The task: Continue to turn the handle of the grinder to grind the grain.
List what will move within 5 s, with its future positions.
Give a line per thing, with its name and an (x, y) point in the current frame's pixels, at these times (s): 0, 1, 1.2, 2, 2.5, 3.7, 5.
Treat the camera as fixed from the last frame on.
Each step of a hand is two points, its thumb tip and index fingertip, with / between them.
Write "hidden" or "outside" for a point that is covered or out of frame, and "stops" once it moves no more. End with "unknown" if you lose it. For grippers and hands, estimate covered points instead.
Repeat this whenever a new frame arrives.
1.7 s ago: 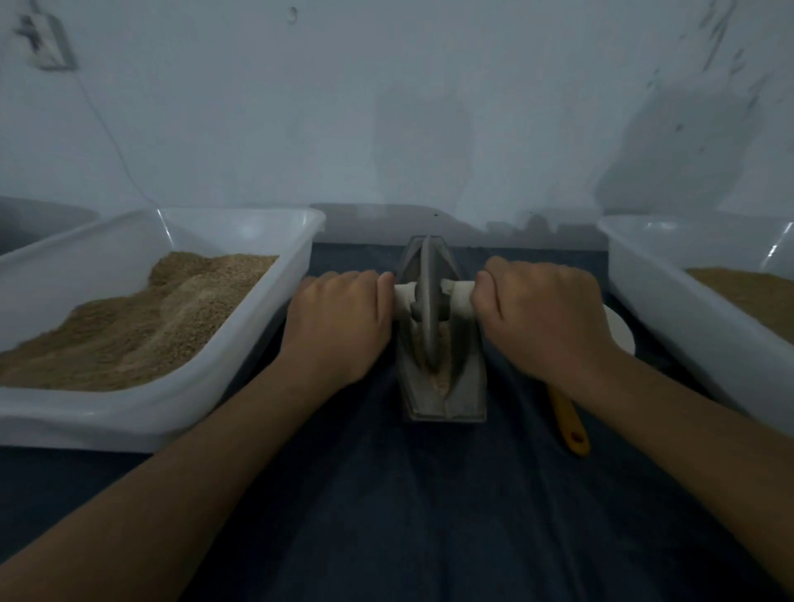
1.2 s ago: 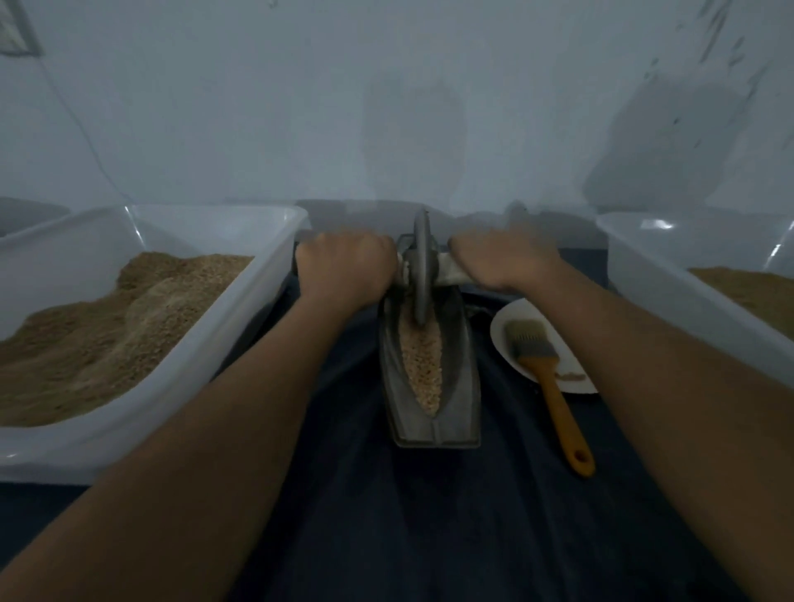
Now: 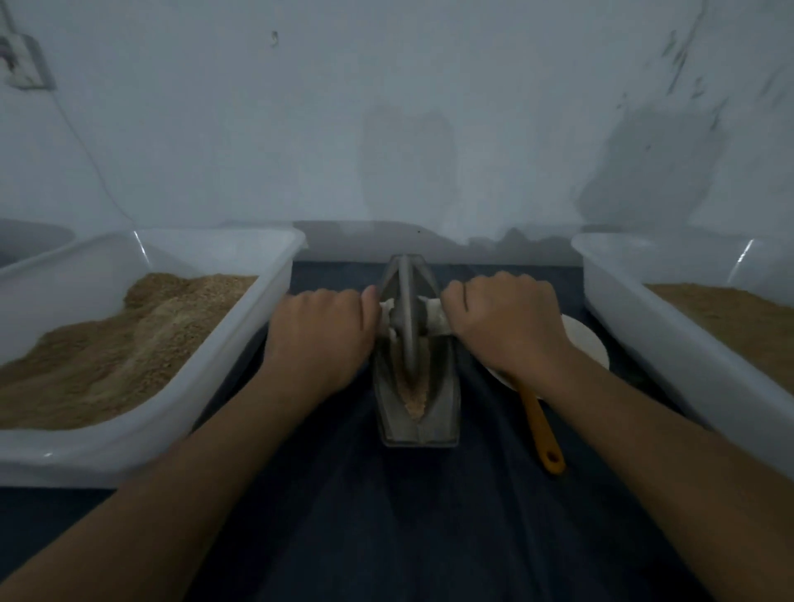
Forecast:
metal grinding wheel with white-wrapped handles: (408, 315) (404, 316) (407, 333) (408, 309) (415, 313) (414, 285) (401, 298)
left hand: (366, 312)/(356, 313) (363, 304)/(352, 320) (354, 311)/(346, 340) (365, 296)/(356, 310) (362, 295)/(357, 311) (371, 270)/(360, 280) (350, 279)/(340, 322)
right hand: (476, 278)/(470, 299) (466, 291)/(473, 303) (473, 292)/(490, 333) (460, 275)/(475, 300) (474, 282)/(482, 307) (452, 283)/(457, 284) (525, 367)/(515, 363)

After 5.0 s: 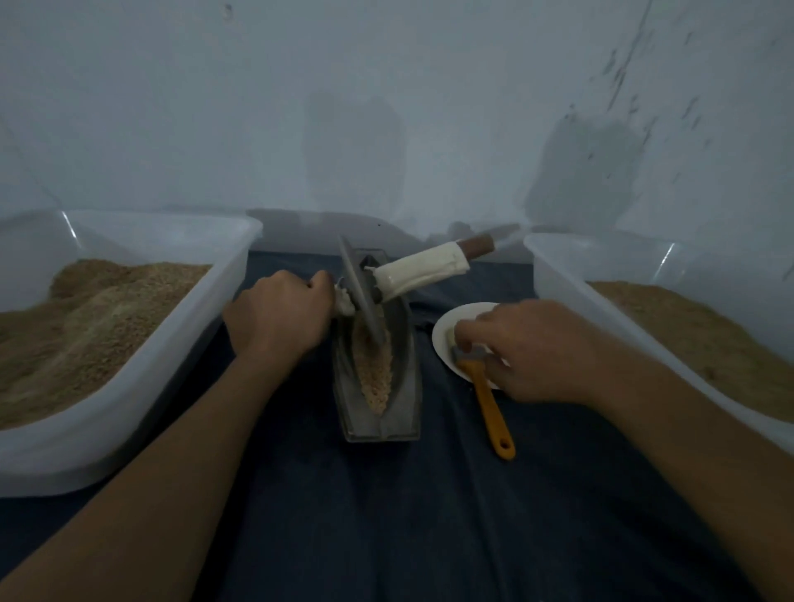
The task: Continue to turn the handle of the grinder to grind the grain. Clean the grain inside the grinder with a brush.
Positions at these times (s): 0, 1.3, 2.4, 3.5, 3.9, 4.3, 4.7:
metal grinding wheel with white-wrapped handles: (362, 290) (312, 254) (311, 256) (315, 258) (310, 256) stops
orange-handled brush: (478, 376) (418, 246) (405, 256) (397, 277) (416, 264) (391, 300) (392, 295)
left hand: (310, 270)/(300, 314) (269, 269)/(286, 294) (269, 282)/(274, 296) (271, 268)/(290, 300) (265, 265)/(287, 296) (267, 274)/(280, 297) (263, 264)/(287, 293)
right hand: (480, 357)/(472, 353) (411, 244)/(410, 250) (400, 248)/(404, 266) (389, 249)/(390, 295) (413, 199)/(438, 246) (378, 224)/(403, 263) (385, 211)/(400, 264)

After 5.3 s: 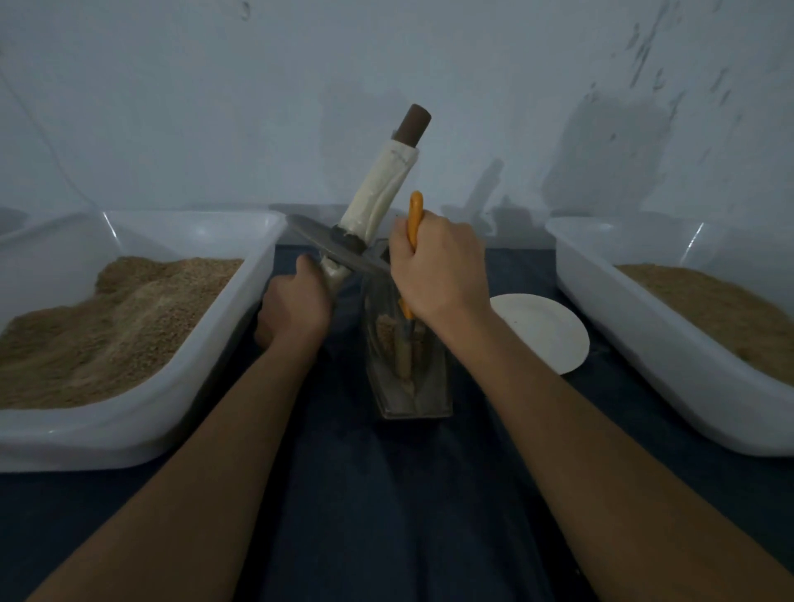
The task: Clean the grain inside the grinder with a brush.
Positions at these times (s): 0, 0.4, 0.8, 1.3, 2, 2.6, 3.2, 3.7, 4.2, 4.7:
orange-handled brush: (408, 292) (404, 295) (408, 282) (405, 290) (411, 285) (419, 285) (417, 295) (454, 259) (445, 265) (442, 240)
left hand: (302, 257)/(314, 286) (302, 255)/(316, 286) (302, 256)/(316, 287) (300, 256)/(320, 286) (303, 262)/(316, 290) (305, 264)/(310, 285) (306, 277)/(306, 285) (307, 274)/(308, 286) (301, 266)/(310, 290) (291, 261)/(312, 297)
right hand: (402, 207)/(414, 256) (394, 211)/(413, 257) (402, 188)/(419, 240) (391, 203)/(410, 254) (403, 194)/(419, 246) (413, 202)/(431, 249) (413, 214)/(432, 259) (464, 181)/(473, 232) (455, 189)/(461, 240) (431, 188)/(466, 240)

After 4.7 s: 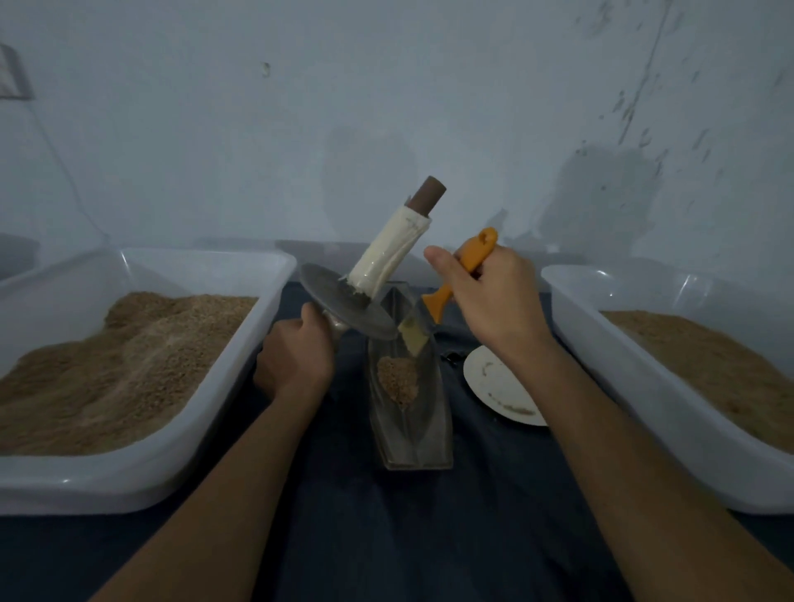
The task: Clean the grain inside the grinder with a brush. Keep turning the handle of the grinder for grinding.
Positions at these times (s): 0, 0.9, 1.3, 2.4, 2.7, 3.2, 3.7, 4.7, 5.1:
metal grinding wheel with white-wrapped handles: (350, 300) (380, 327) (386, 334) (403, 355) (397, 322) (397, 342) (404, 338) (404, 338) (395, 316)
orange-handled brush: (444, 293) (501, 409) stops
left hand: (299, 304)/(317, 339) (333, 316)/(335, 357) (336, 310)/(330, 349) (344, 350)/(344, 341) (350, 310)/(339, 323) (351, 331)/(346, 336) (336, 351)/(345, 328) (323, 337)/(337, 333) (335, 334)/(335, 320)
right hand: (435, 245)/(466, 292) (513, 409)/(474, 396) (473, 327)/(454, 300) (477, 370)/(483, 356) (448, 340)/(457, 332) (451, 353)/(462, 341) (449, 356)/(459, 342) (455, 348)/(467, 342) (448, 335)/(456, 332)

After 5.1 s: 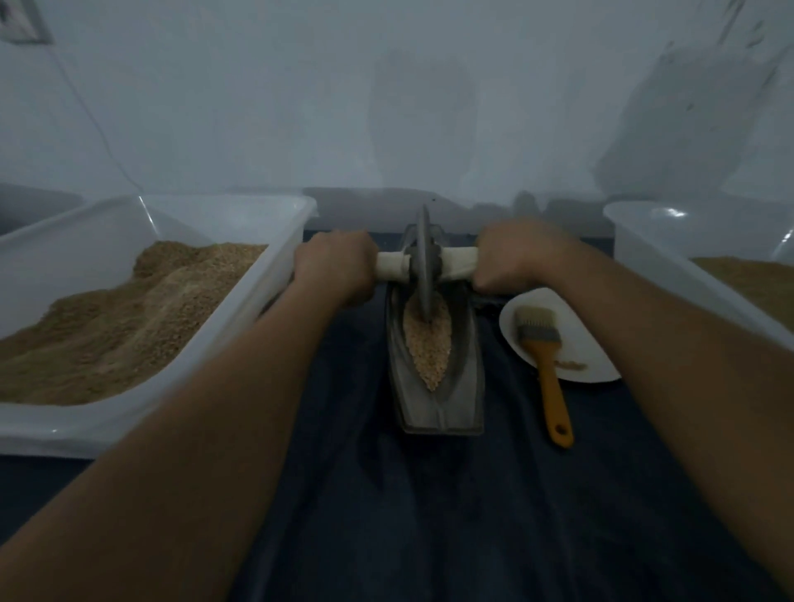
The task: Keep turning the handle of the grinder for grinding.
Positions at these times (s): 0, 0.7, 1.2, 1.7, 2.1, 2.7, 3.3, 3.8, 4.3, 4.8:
metal grinding wheel with white-wrapped handles: (424, 263) (427, 277) (430, 289) (434, 277) (435, 270) (434, 282) (430, 292) (432, 268) (434, 291) (435, 274)
left hand: (358, 284)/(359, 268) (352, 287)/(359, 274) (348, 291)/(361, 286) (360, 283)/(359, 273) (365, 273)/(365, 263) (358, 288)/(356, 280) (340, 302)/(352, 301) (360, 269)/(361, 262) (345, 289)/(356, 292) (369, 272)/(361, 275)
right hand: (485, 285)/(495, 281) (480, 297)/(496, 286) (490, 305)/(505, 299) (483, 297)/(499, 290) (484, 298)/(499, 289) (488, 298)/(503, 291) (496, 295)/(506, 296) (481, 295)/(495, 284) (496, 302)/(509, 299) (484, 293)/(500, 280)

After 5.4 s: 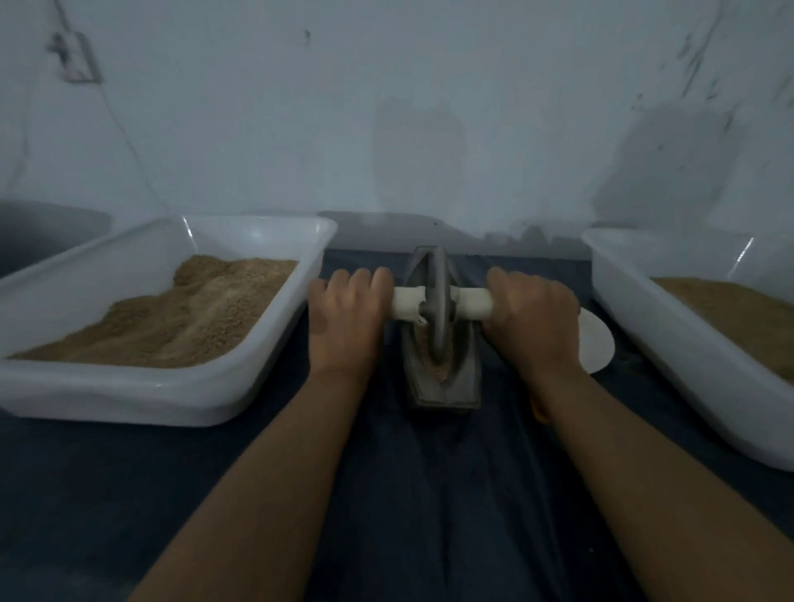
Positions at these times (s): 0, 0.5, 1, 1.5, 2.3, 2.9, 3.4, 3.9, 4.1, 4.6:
metal grinding wheel with white-wrapped handles: (439, 304) (440, 286) (435, 299) (437, 289) (436, 304) (431, 274) (437, 301) (441, 271) (434, 286) (435, 295)
left hand: (362, 304)/(376, 300) (370, 286)/(380, 285) (357, 301)/(371, 293) (365, 295)/(376, 289) (360, 314)/(369, 309) (382, 282)/(376, 275) (358, 309)/(371, 305) (377, 262)/(388, 263) (363, 289)/(375, 282) (361, 303)/(371, 296)
right hand: (507, 302)/(506, 308) (480, 299)/(494, 293) (500, 300)/(502, 304) (488, 293)/(500, 290) (511, 300)/(504, 303) (474, 286)/(484, 278) (506, 306)/(506, 301) (470, 291)/(483, 276) (485, 293)/(496, 288) (492, 295)/(501, 294)

